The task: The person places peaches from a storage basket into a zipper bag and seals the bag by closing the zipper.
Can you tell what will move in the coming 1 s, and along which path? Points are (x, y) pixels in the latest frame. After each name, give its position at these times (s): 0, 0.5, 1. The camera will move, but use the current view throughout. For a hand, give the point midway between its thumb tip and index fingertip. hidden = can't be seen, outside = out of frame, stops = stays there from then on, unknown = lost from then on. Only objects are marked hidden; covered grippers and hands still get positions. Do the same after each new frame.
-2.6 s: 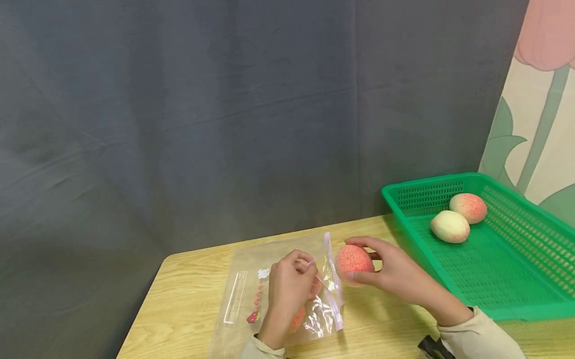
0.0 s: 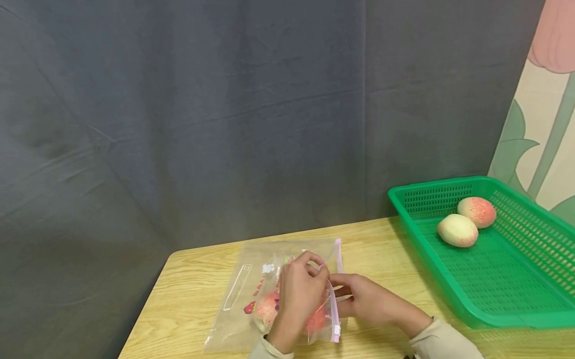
right hand: (330, 299) (364, 245) unknown

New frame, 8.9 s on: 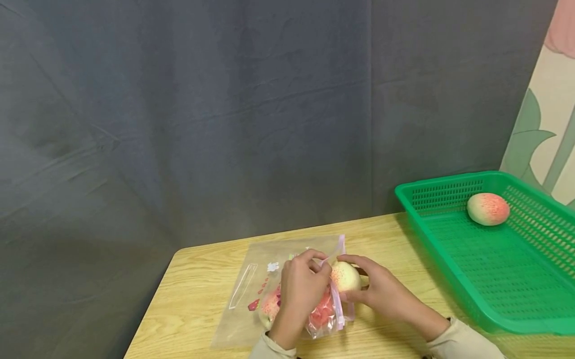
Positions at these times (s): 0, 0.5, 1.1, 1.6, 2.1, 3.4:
yellow and pink peach: (344, 279) (342, 278) (336, 280) (332, 279) stops

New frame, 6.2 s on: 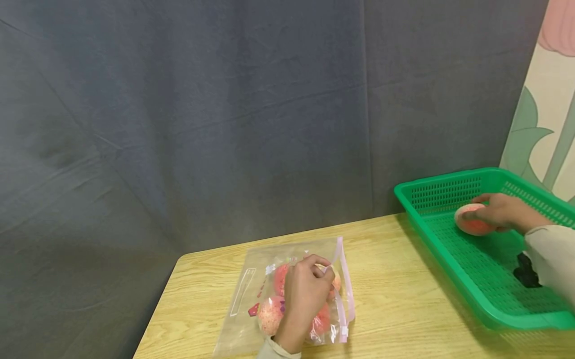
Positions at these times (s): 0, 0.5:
right hand: (476, 208) (466, 198)

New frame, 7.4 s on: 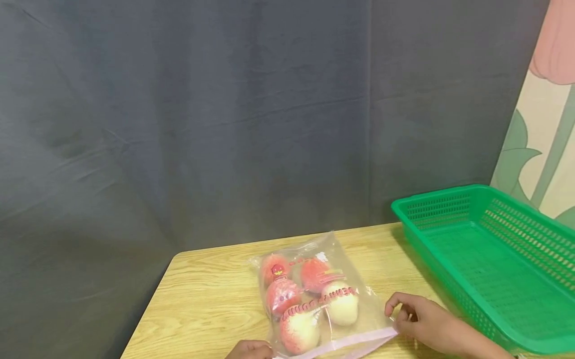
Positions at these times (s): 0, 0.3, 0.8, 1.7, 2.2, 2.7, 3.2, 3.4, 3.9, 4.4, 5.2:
clear zipper bag with pink seal: (319, 298) (320, 293) (322, 270) (320, 276) (320, 272) (319, 269) (320, 271) stops
red peach: (283, 298) (288, 285) (291, 267) stops
yellow and pink peach: (341, 302) (341, 305) (341, 280) stops
yellow and pink peach: (299, 330) (295, 317) (300, 291) (297, 294) (298, 290) (300, 289) (313, 281) stops
speckled pink peach: (276, 270) (289, 258) (290, 243) stops
red peach: (316, 275) (325, 272) (327, 253) stops
right hand: (397, 320) (397, 331) (391, 302) (383, 316) (391, 312) (385, 303) (301, 311) (278, 303) (271, 305) (271, 303) (280, 298)

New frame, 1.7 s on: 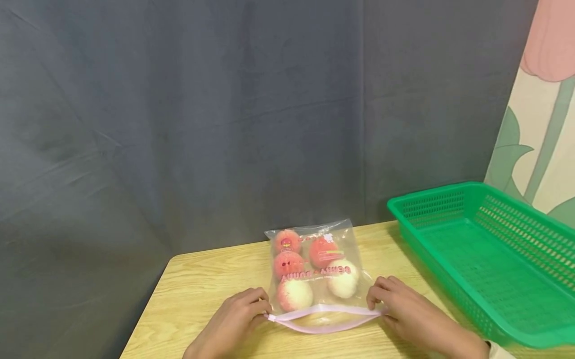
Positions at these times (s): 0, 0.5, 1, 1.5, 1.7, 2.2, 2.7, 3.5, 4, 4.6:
yellow and pink peach: (295, 294) (296, 290) (298, 288) (310, 280) stops
left hand: (277, 319) (267, 309) (268, 304) (268, 304) (268, 304) (272, 309) (269, 309) (268, 307) (273, 309) (275, 312)
right hand: (381, 314) (388, 309) (382, 301) (299, 311) (276, 303) (269, 305) (269, 304) (278, 299) (283, 303) (284, 310)

